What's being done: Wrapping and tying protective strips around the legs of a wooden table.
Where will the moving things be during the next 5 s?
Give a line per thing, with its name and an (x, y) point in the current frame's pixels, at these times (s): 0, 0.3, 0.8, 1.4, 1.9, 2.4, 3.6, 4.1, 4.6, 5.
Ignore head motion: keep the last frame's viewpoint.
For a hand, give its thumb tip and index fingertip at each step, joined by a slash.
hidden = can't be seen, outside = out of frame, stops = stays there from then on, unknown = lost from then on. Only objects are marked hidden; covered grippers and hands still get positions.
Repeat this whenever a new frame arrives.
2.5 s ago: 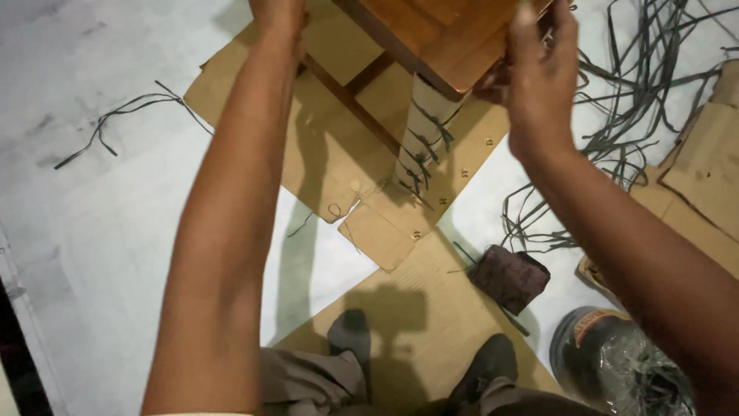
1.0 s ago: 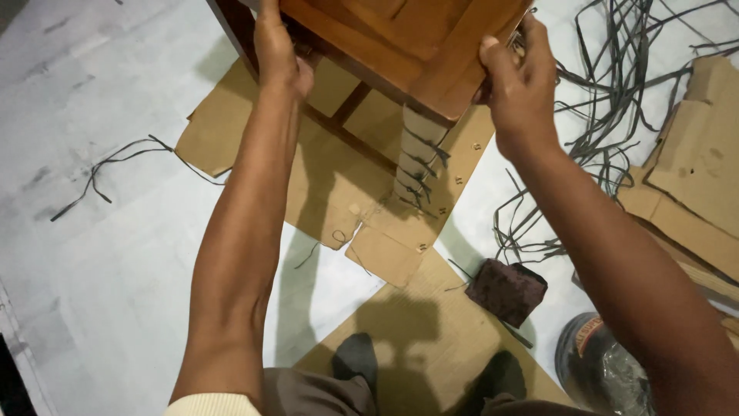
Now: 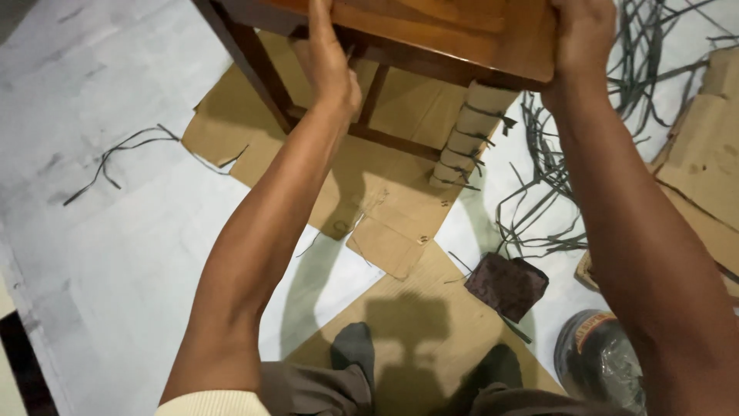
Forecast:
wooden table: (410, 32) (408, 31) (415, 36) (404, 40) (405, 36) (399, 32) (402, 32) (406, 33) (407, 33) (396, 43)
large cardboard sheet with flaps: (358, 156) (358, 156) (358, 156) (358, 156) (358, 156) (358, 162) (355, 162) (356, 162) (355, 160) (341, 166)
left hand: outside/(345, 1) (327, 4)/(316, 22) (326, 56)/(319, 53) (362, 136)/(351, 134) (352, 150)/(347, 140) (362, 256)/(382, 239) (373, 239)/(365, 239) (378, 239)/(374, 240) (369, 242)/(368, 236) (362, 242)/(364, 240)
right hand: outside outside (573, 16)/outside (562, 28)/outside (555, 40)/outside (548, 42)/outside (539, 66)/(576, 11) (559, 60)/outside (565, 64)/(588, 7) (536, 85)/(566, 29)

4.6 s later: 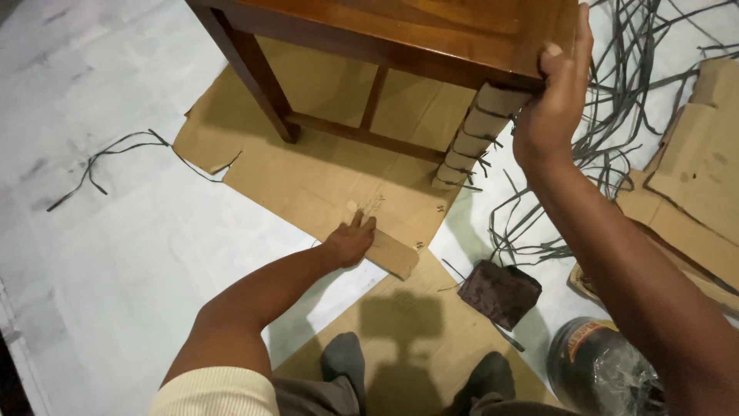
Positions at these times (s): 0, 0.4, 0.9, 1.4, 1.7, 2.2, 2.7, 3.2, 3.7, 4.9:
wooden table: (387, 32) (377, 43) (366, 60) (367, 53) (355, 54) (379, 42) (374, 44) (366, 52) stops
large cardboard sheet with flaps: (346, 159) (333, 165) (333, 167) (333, 163) (326, 163) (348, 161) (349, 165) (363, 157) stops
left hand: (363, 240)/(362, 235) (356, 241)/(358, 239) (364, 246)/(352, 229) (292, 196)/(278, 214) (287, 200)/(294, 207) (338, 211)/(350, 224) (354, 220)/(364, 240) (391, 227)/(398, 248) (499, 238)/(505, 230) (421, 247)/(422, 246)
right hand: (550, 61)/(572, 3) (518, 83)/(549, 26) (454, 117)/(504, 64) (455, 110)/(509, 59) (450, 120)/(504, 66) (547, 72)/(574, 5) (569, 62)/outside (589, 89)/(557, 62) (603, 224)/(606, 227) (584, 262)/(581, 264)

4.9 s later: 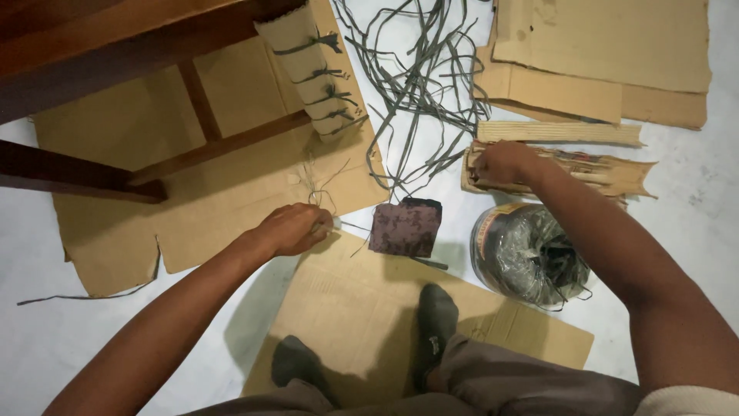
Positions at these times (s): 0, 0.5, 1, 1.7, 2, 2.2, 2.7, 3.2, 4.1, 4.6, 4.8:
folded cardboard strip: hidden hidden hidden (535, 160) (536, 162) (529, 159) (441, 155) (385, 212) (265, 162) (261, 157) (260, 157)
left hand: (321, 232)/(324, 228) (325, 233)/(329, 229) (323, 235)/(326, 231) (324, 236)/(327, 232) (323, 236)/(326, 232) (324, 236)/(328, 233) (331, 221)/(340, 210) (341, 203)/(346, 197) (231, 175)/(226, 158) (225, 172)/(223, 158) (225, 175)/(224, 160)
right hand: (480, 173)/(480, 175) (482, 164)/(487, 166) (479, 179)/(479, 175) (489, 147)/(489, 141) (490, 165)/(487, 155) (492, 151)/(493, 145) (427, 124)/(422, 122) (342, 178)/(338, 180) (314, 162)/(323, 153) (297, 152)/(285, 130) (302, 151)/(286, 130)

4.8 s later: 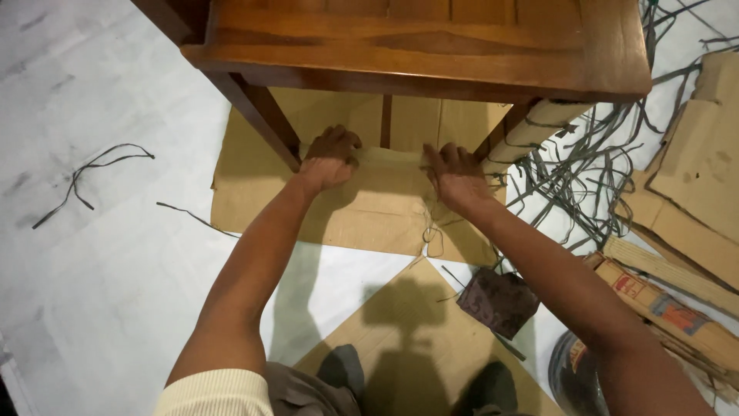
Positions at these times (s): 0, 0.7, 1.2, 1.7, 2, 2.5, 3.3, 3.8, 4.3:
left hand: (353, 161)/(357, 148) (351, 163)/(359, 148) (341, 177)/(342, 153) (342, 171)/(341, 154) (343, 171)/(338, 158) stops
right hand: (429, 171)/(425, 147) (424, 176)/(428, 145) (424, 177)/(429, 150) (422, 176)/(428, 150) (423, 176)/(430, 155) (421, 177)/(431, 160) (422, 177)/(431, 166) stops

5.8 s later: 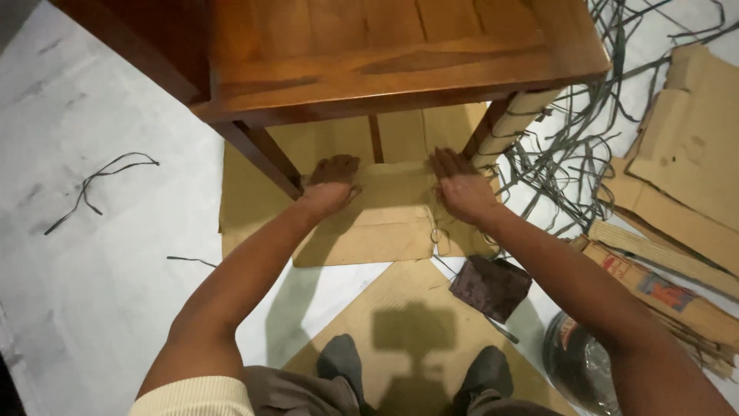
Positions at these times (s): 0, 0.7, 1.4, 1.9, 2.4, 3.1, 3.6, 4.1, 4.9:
dark raffia tie string: hidden hidden (539, 182) (492, 207) (460, 201) (449, 205) (443, 203) (444, 211) (438, 183)
left hand: (363, 187)/(356, 161) (433, 220)/(443, 203) (431, 224)/(439, 210) (444, 218)/(461, 198) (431, 198)/(422, 205) (425, 205)/(413, 212) (417, 196)/(405, 202) (441, 220)/(420, 224) (431, 177)/(430, 162)
right hand: (431, 186)/(436, 167) (536, 205)/(543, 190) (544, 176)/(538, 178) (490, 220)/(488, 209) (480, 206)/(480, 197) (475, 204)/(465, 191) (464, 208)/(468, 212) (453, 216)/(450, 204) (446, 184)/(434, 186)

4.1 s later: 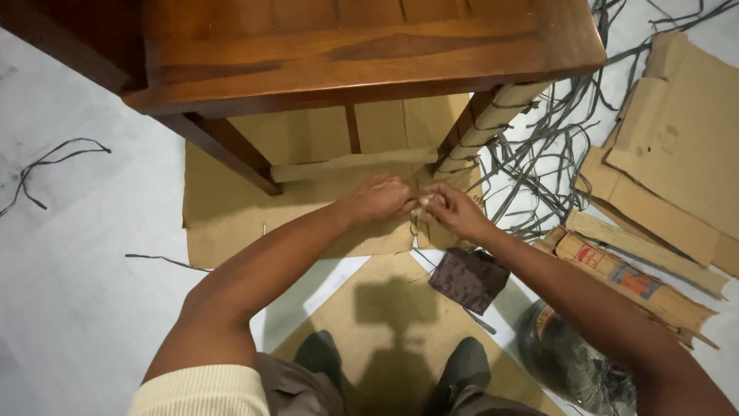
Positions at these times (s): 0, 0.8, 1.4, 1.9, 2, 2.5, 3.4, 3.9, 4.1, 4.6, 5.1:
dark raffia tie string: (418, 202) (412, 173) (411, 168) (412, 163) (413, 162) (411, 155) (417, 155) (417, 149) (420, 154) stops
left hand: (414, 211)/(394, 215) (405, 167)/(405, 151) (416, 142)/(401, 154) (414, 144)/(408, 148) (414, 145)/(410, 146) (408, 136)/(408, 136) (410, 152)/(418, 154) (410, 146)/(412, 143) stops
right hand: (427, 207)/(424, 194) (420, 174)/(408, 177) (419, 170)/(411, 175) (416, 172)/(410, 176) (415, 172)/(408, 176) (417, 170)/(416, 191) (418, 108)/(417, 106) (428, 136)/(417, 138) (432, 177)/(427, 184) (416, 190)/(421, 182) (421, 174)/(413, 172)

